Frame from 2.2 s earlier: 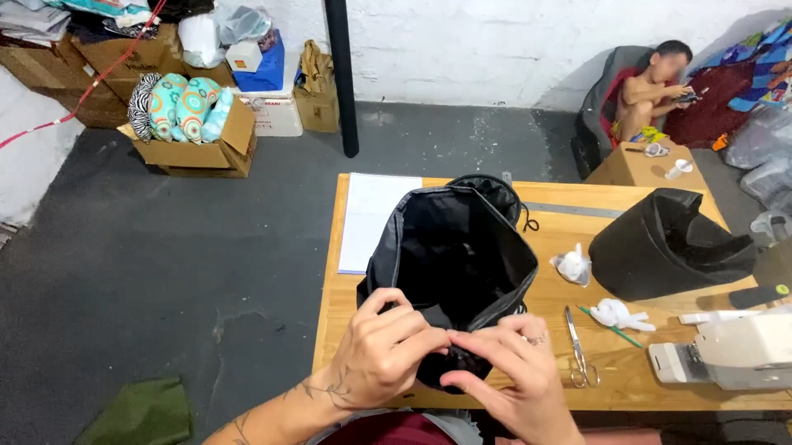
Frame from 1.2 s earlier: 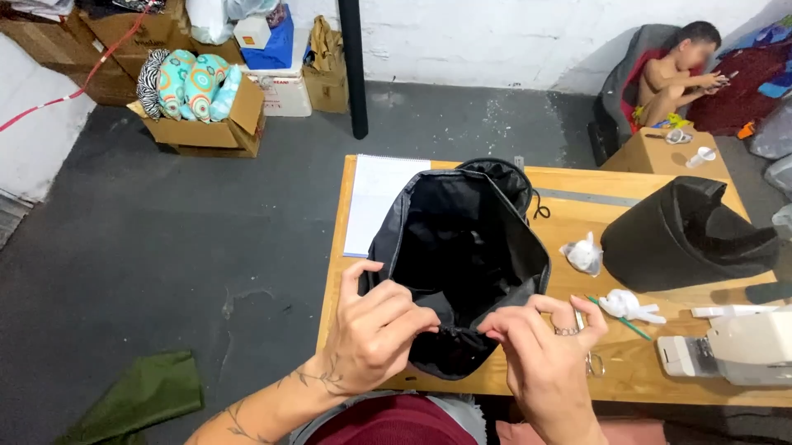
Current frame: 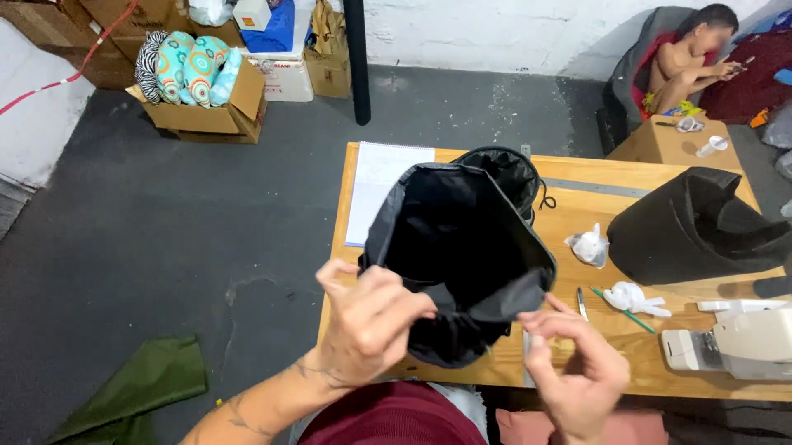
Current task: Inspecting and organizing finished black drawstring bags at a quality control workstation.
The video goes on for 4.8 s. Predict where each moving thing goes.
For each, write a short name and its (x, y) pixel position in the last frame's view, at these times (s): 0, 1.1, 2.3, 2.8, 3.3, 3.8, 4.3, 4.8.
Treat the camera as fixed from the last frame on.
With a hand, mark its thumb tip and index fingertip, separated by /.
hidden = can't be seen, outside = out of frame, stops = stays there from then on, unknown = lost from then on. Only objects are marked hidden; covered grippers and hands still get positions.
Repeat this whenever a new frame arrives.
black and pink drawstring bag: (455, 262) (437, 250) (454, 257) (441, 261) (446, 270) (460, 275) (475, 279) (467, 290)
left hand: (402, 297)/(426, 312) (387, 296)/(414, 313) (459, 323)/(456, 318) (471, 332)/(473, 342) (448, 315)/(455, 325) (405, 299)/(425, 319) (466, 337)/(460, 343) (496, 386)/(470, 328)
right hand: (538, 334)/(532, 339) (542, 338)/(537, 361) (498, 333)/(502, 337) (471, 369)/(478, 354) (482, 347)/(487, 339) (522, 349)/(526, 341) (487, 358)/(486, 353) (490, 366)/(480, 363)

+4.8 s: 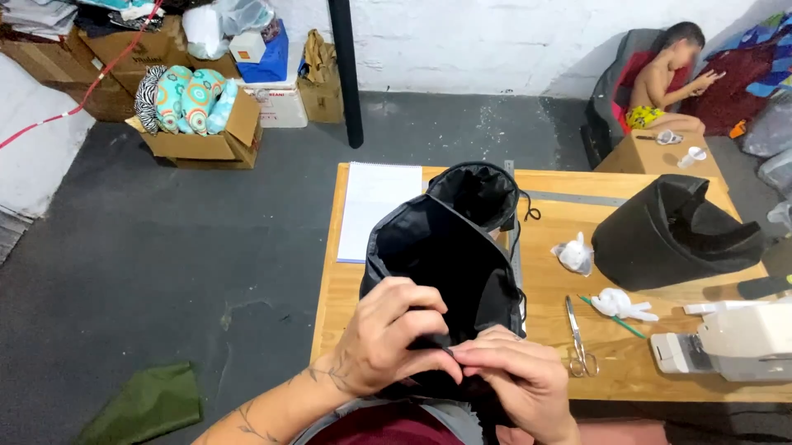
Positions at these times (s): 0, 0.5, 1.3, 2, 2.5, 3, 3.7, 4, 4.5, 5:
black and pink drawstring bag: (442, 290) (436, 299) (469, 294) (462, 303) (468, 300) (470, 308) (448, 307) (476, 314) (469, 312) (464, 322)
left hand: (469, 378)/(443, 324) (452, 338)/(449, 345) (443, 337)/(441, 342) (457, 393)/(454, 345) (431, 348)/(441, 359) (408, 323)/(428, 341) (387, 328)/(385, 342) (419, 352)/(414, 350) (402, 347)/(414, 361) (410, 364)/(402, 330)
right hand: (468, 363)/(458, 361) (463, 366)/(472, 333) (476, 355)/(466, 344) (457, 373)/(451, 365) (456, 373)/(452, 360) (482, 362)/(461, 350) (501, 354)/(504, 311) (441, 378)/(435, 367) (431, 395)/(425, 380) (426, 377)/(412, 358)

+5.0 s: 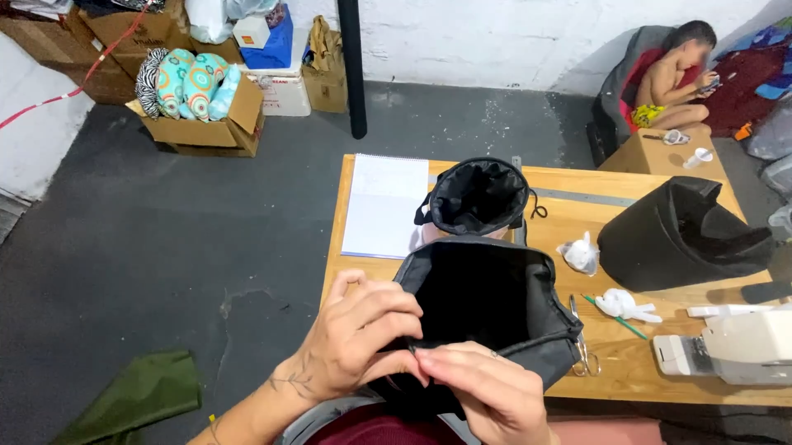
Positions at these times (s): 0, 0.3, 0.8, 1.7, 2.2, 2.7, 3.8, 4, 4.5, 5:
black and pink drawstring bag: (480, 324) (478, 330) (446, 304) (445, 302) (439, 296) (481, 301) (462, 318) (439, 307) (427, 302) (433, 321)
left hand: (425, 365)/(416, 330) (417, 342)/(412, 347) (433, 365)/(421, 338) (409, 315)/(416, 326) (332, 262)/(344, 280) (414, 321)/(410, 330) (412, 358)/(407, 325) (426, 313)/(393, 310) (422, 329)/(421, 329) (419, 353)/(405, 316)
right hand: (440, 379)/(426, 360) (455, 374)/(437, 367) (439, 376)/(428, 357) (439, 354)/(431, 329) (530, 304)/(525, 295) (434, 352)/(431, 340) (474, 344)/(471, 358) (478, 336)/(470, 350) (440, 345)/(436, 323) (436, 365)/(429, 351)

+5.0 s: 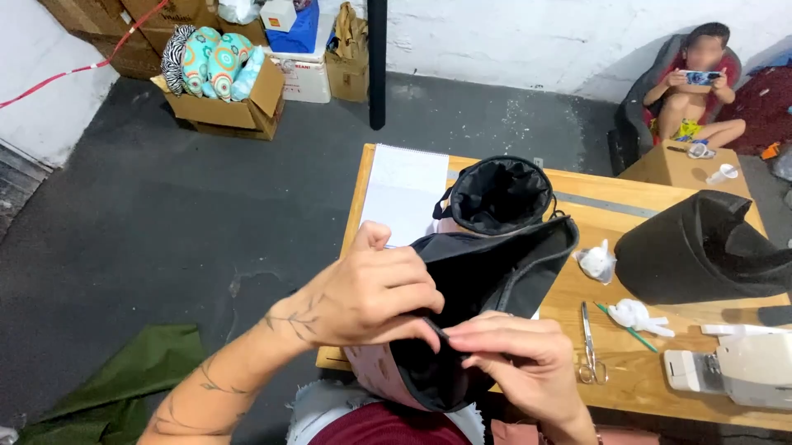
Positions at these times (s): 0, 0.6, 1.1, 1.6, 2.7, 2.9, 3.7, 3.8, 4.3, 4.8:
black and pink drawstring bag: (458, 315) (448, 299) (442, 306) (449, 269) (460, 277) (468, 285) (468, 307) (458, 306) (472, 313) (465, 309)
left hand: (444, 345)/(431, 308) (409, 289)/(427, 306) (334, 239)/(347, 252) (410, 289)/(407, 300) (443, 319)/(435, 318) (455, 323)/(456, 334) (436, 329)/(426, 330) (427, 317)/(431, 332) (437, 318)/(448, 332) (365, 258)/(388, 279)
right hand: (457, 358)/(452, 344) (473, 328)/(465, 312) (538, 295)/(536, 280) (470, 334)/(467, 289) (474, 340)/(469, 342) (459, 363)/(458, 296) (471, 364)/(462, 365) (478, 414)/(465, 365) (459, 360)/(466, 345) (533, 312)/(539, 315)

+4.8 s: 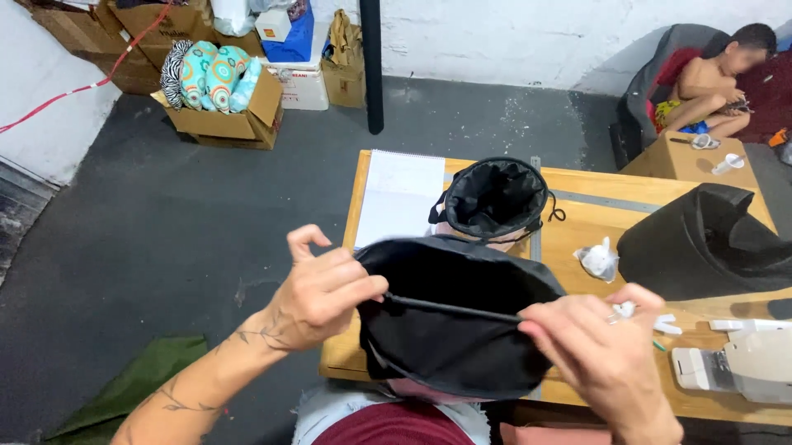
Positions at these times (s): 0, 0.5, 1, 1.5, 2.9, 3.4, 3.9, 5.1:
black and pink drawstring bag: (455, 319) (461, 315) (473, 328) (494, 318) (461, 323) (438, 315) (441, 316) (468, 326)
left hand: (352, 271)/(377, 290) (342, 277)/(356, 303) (362, 302)/(358, 324) (414, 323)/(426, 345) (445, 371)/(444, 288) (455, 299)/(448, 287) (422, 301)/(419, 312) (426, 345)/(424, 346)
right hand: (526, 319)/(532, 322) (577, 313)/(582, 279) (626, 307)/(603, 314) (439, 374)/(439, 364) (459, 360)/(439, 347) (513, 307)/(493, 313) (476, 328)/(476, 322) (435, 391)/(436, 377)

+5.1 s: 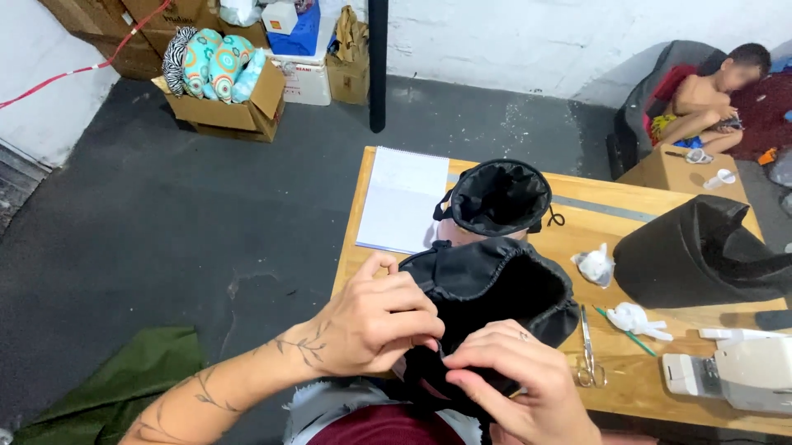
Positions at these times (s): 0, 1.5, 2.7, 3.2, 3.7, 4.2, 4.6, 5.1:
black and pink drawstring bag: (480, 315) (503, 310) stops
left hand: (439, 332)/(437, 333) (458, 341)/(466, 343) (453, 357)/(434, 372) (444, 365)/(432, 377) (453, 370)/(444, 381) (479, 359)/(474, 353) (491, 355)/(491, 350) (494, 359)/(493, 357)
right hand: (446, 377)/(447, 364) (524, 402)/(503, 376) (501, 406)/(507, 394) (500, 388)/(493, 377) (503, 391)/(495, 378) (547, 428)/(521, 395) (529, 390)/(518, 388) (520, 385)/(519, 353)

